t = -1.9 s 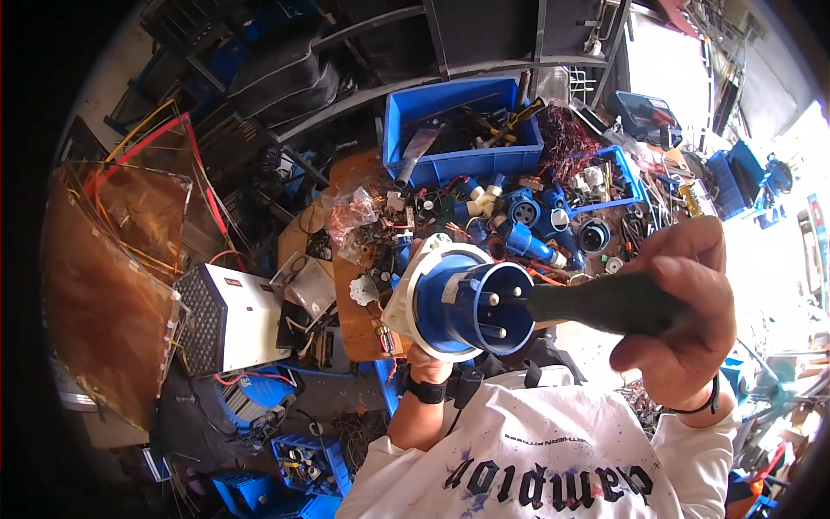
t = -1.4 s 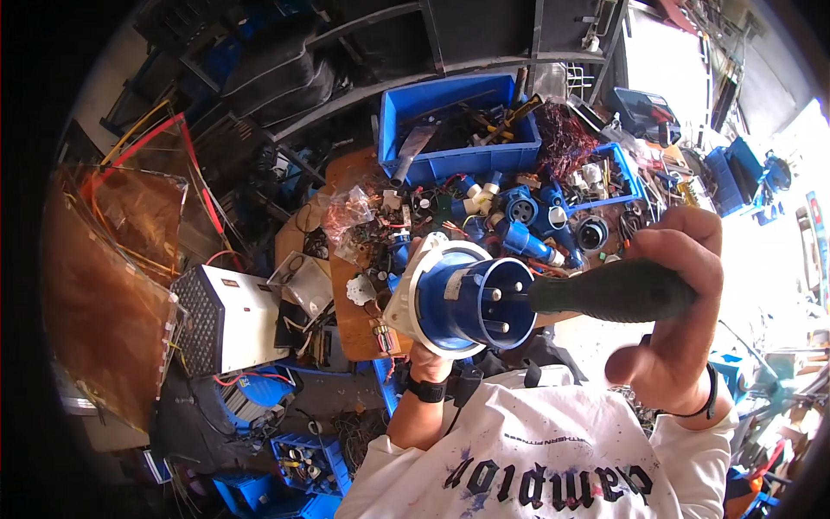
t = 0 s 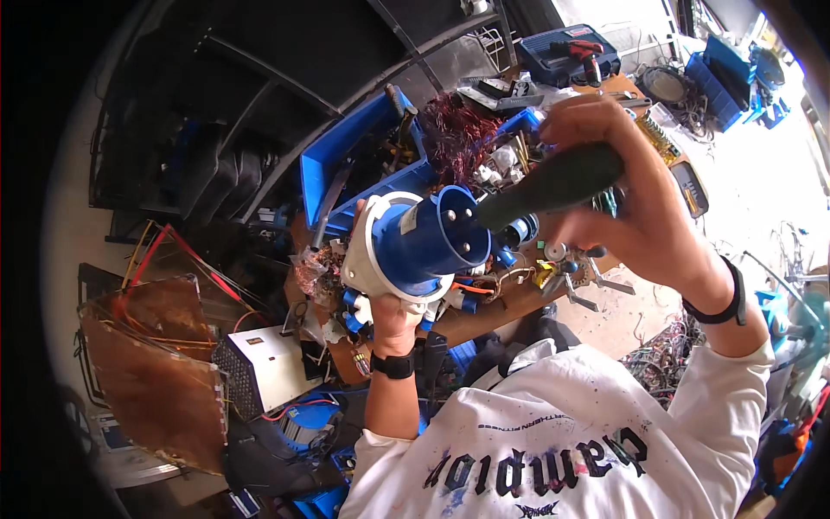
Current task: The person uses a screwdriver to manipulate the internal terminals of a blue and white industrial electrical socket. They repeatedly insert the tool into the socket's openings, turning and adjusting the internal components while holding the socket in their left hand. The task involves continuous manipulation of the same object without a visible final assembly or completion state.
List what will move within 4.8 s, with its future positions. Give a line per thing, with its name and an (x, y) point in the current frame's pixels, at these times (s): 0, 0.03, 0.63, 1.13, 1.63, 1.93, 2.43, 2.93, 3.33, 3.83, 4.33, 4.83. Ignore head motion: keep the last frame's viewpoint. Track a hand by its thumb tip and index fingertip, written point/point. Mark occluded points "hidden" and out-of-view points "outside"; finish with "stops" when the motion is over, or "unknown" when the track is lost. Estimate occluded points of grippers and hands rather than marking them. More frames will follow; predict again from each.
blue and white industrial socket: (412, 243) (415, 241) (435, 215) (443, 172) (405, 142) (396, 143) (380, 140) (375, 167) (339, 212) (353, 220) stops
green-handled screwdriver: (532, 193) (537, 187) (568, 179) (624, 145) (641, 150) (635, 151) (621, 159) (594, 175) (571, 202) (565, 213) stops
left hand: (354, 263)/(378, 253) (356, 262)/(380, 253) (419, 258)/(388, 189) (459, 213)/(416, 120) (416, 174)/(386, 99) (408, 170)/(378, 104) (397, 164)/(356, 108) (347, 167)/(352, 140) (258, 213)/(313, 155) (264, 237)/(314, 152) (270, 264)/(315, 146) (280, 236)/(312, 142)
right hand: (557, 201)/(553, 139) (563, 187)/(561, 134) (599, 198)/(591, 153) (652, 164)/(658, 130) (669, 171)/(674, 136) (663, 173)/(668, 136) (649, 180)/(654, 146) (626, 194)/(629, 163) (616, 229)/(620, 173) (603, 252)/(614, 185) (607, 256)/(623, 186) (599, 258)/(620, 185)

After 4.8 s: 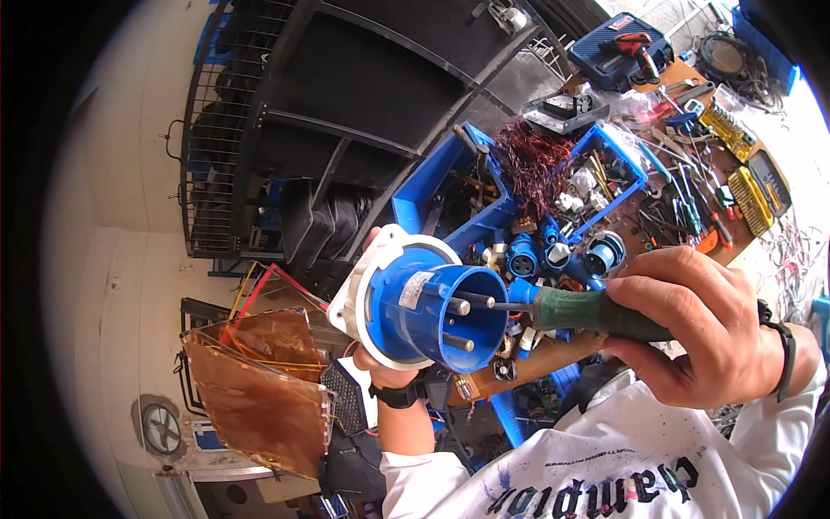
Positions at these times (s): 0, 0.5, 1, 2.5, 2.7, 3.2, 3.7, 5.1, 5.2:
blue and white industrial socket: (415, 305) (414, 311) (416, 319) hidden hidden (419, 307) (437, 307) (434, 209) (439, 212)
green-handled screwdriver: (572, 310) (563, 328) (571, 333) (552, 326) (554, 313) (553, 310) (566, 293) (686, 202) (686, 202)
left hand: (350, 335)/(373, 235) (353, 373)/(371, 243) (339, 318)/(368, 249) unknown
right hand: (615, 345)/(623, 285) (607, 355)/(608, 323) (612, 368)/(621, 316) (617, 372)/(595, 324) (612, 339)/(594, 281) (611, 334)/(592, 293) (620, 301)/(595, 261) (708, 235)/(706, 204) (708, 237)/(706, 206)

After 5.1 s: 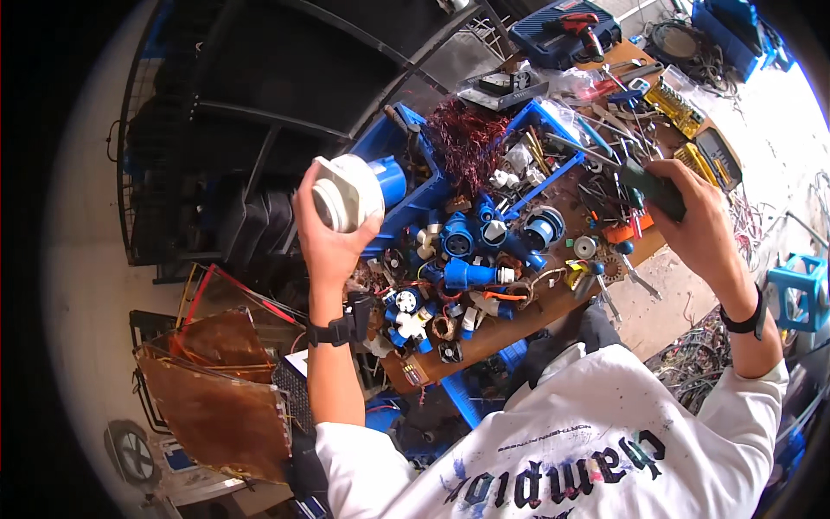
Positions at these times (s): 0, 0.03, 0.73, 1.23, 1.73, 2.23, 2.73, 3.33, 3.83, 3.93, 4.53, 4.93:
blue and white industrial socket: (354, 192) (359, 195) (328, 289) (330, 366) (316, 382) (340, 374) (345, 382) (332, 383) (314, 386) (312, 386) (318, 383) (329, 379)
green-handled screwdriver: (628, 173) (628, 173) (525, 267) (337, 419) (295, 458) (277, 453) (286, 468) (299, 457) (294, 437) (298, 432) (299, 428) (311, 435)
left hand: (383, 224)/(339, 164) (381, 223)/(334, 165) (291, 318)/(309, 276) (302, 379)/(320, 335) (290, 385)/(303, 342) (306, 376)/(332, 337) (313, 379)/(336, 345) (309, 399)/(327, 348) (309, 419)/(307, 353) (308, 420)/(305, 352) (309, 411)/(313, 354) (313, 402)/(326, 353)
right hand: (653, 206)/(650, 174) (653, 208)/(650, 176) (568, 309)/(549, 260) (326, 470)/(317, 411) (313, 515)/(242, 482) (302, 479)/(258, 463) (311, 489)/(264, 480) (323, 481)/(286, 467) (304, 453)/(286, 433) (307, 450)/(293, 426) (311, 439)/(289, 423) (334, 449)/(305, 438)

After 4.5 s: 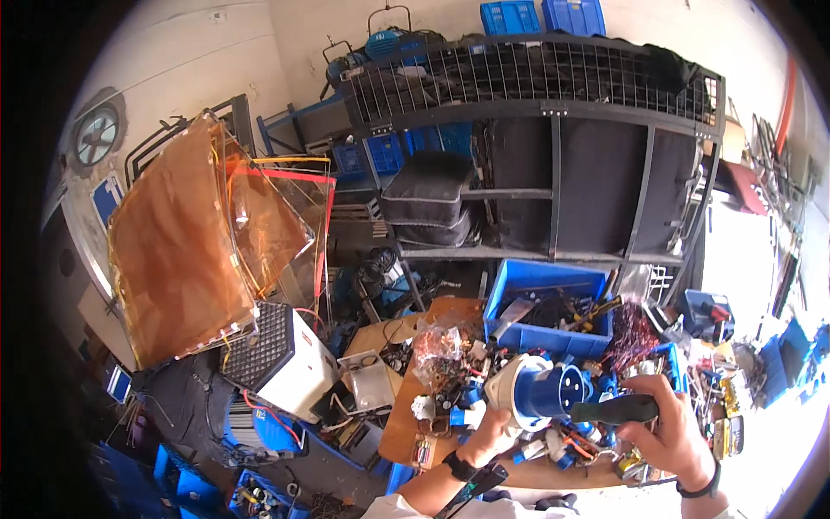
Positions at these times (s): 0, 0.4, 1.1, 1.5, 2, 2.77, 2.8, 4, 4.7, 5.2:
blue and white industrial socket: (536, 393) (541, 398) (596, 407) (597, 414) (605, 420) (614, 418) (614, 419) (617, 413) (603, 412) (598, 413)
green-handled screwdriver: (602, 411) (598, 427) (689, 422) (706, 406) (712, 417) (711, 407) stops
left hand: (508, 410)/(529, 366) (508, 404)/(539, 376) (564, 421)/(585, 382) (569, 438)/(579, 399) (578, 442)/(589, 400) (592, 443)/(596, 399) (592, 444)/(596, 399) (596, 434)/(600, 395) (577, 439)/(581, 398) (568, 435)/(580, 393)
right hand: (617, 426)/(629, 395) (616, 450)/(621, 421) (700, 440)/(709, 414) (716, 413)/(722, 376) (720, 431)/(730, 401) (721, 410)/(729, 379) (720, 412)/(729, 381) (721, 406)/(727, 373) (715, 402)/(723, 370) (714, 420)/(724, 378)

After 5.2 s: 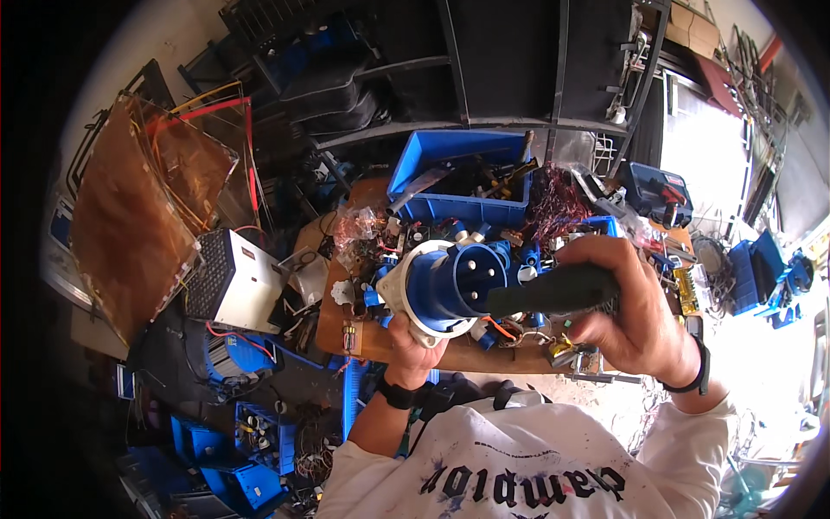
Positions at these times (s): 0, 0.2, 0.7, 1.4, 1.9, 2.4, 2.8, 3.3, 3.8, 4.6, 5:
blue and white industrial socket: (442, 287) (436, 284) (407, 273) (377, 272) (377, 281) (377, 270) (381, 269) (376, 269) (382, 266) stops
green-handled screwdriver: (534, 296) (519, 286) (452, 261) (389, 259) (353, 287) (364, 277) (376, 267) (359, 264) (351, 260) (367, 262) (368, 269)
left hand: (389, 311)/(426, 262) (382, 308)/(420, 260) (357, 299)/(400, 253) (330, 285)/(380, 251) (330, 290)/(384, 260) (330, 280)/(388, 250) (334, 275)/(395, 248) (331, 277)/(390, 249) (331, 270)/(393, 247) stops
right hand: (558, 326)/(571, 258) (546, 310)/(552, 261) (476, 270)/(500, 208) (406, 275)/(423, 222) (372, 321)/(361, 274) (396, 310)/(387, 228) (401, 290)/(401, 223) (382, 292)/(385, 222) (376, 282)/(372, 212) (387, 288)/(390, 209) (388, 293)/(391, 206)

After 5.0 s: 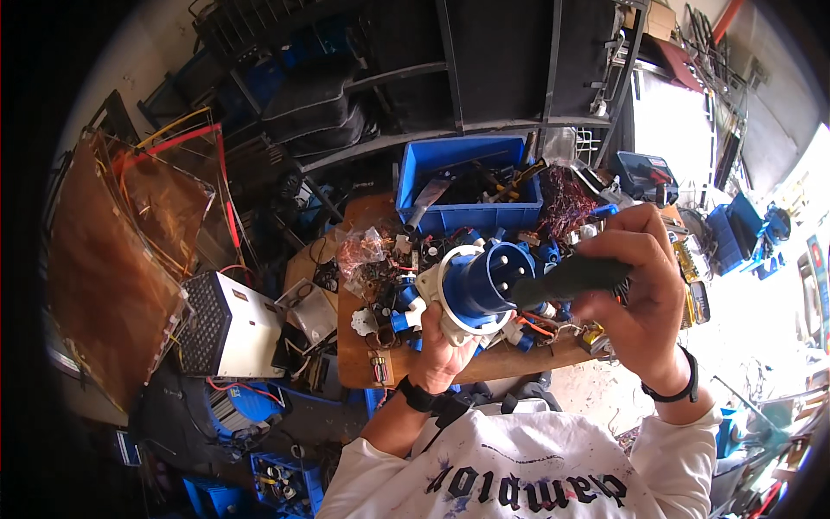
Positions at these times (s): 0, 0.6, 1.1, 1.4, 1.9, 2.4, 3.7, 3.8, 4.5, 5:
blue and white industrial socket: (475, 285) (475, 284) (475, 284) (474, 284) (476, 285) (478, 285) (476, 284) (476, 280) (501, 289) (551, 304)
green-handled screwdriver: (554, 284) (554, 282) (562, 281) (555, 276) (562, 270) (561, 265) (564, 262) (562, 255) (630, 272) (709, 265)
left hand: (425, 299)/(475, 261) (426, 300)/(475, 259) (423, 300)/(474, 259) (421, 302)/(473, 260) (421, 300)/(474, 262) (420, 302)/(474, 262) (419, 290)/(475, 259) (418, 288)/(474, 257) (447, 297)/(492, 258) (513, 310)/(536, 261)
right hand: (571, 306)/(593, 215) (569, 306)/(596, 204) (578, 297)/(607, 203) (582, 302)/(612, 186) (586, 290)/(619, 179) (580, 284)/(615, 175) (588, 278)/(598, 181) (589, 283)/(599, 177) (634, 329)/(660, 212) (712, 312)/(732, 224)

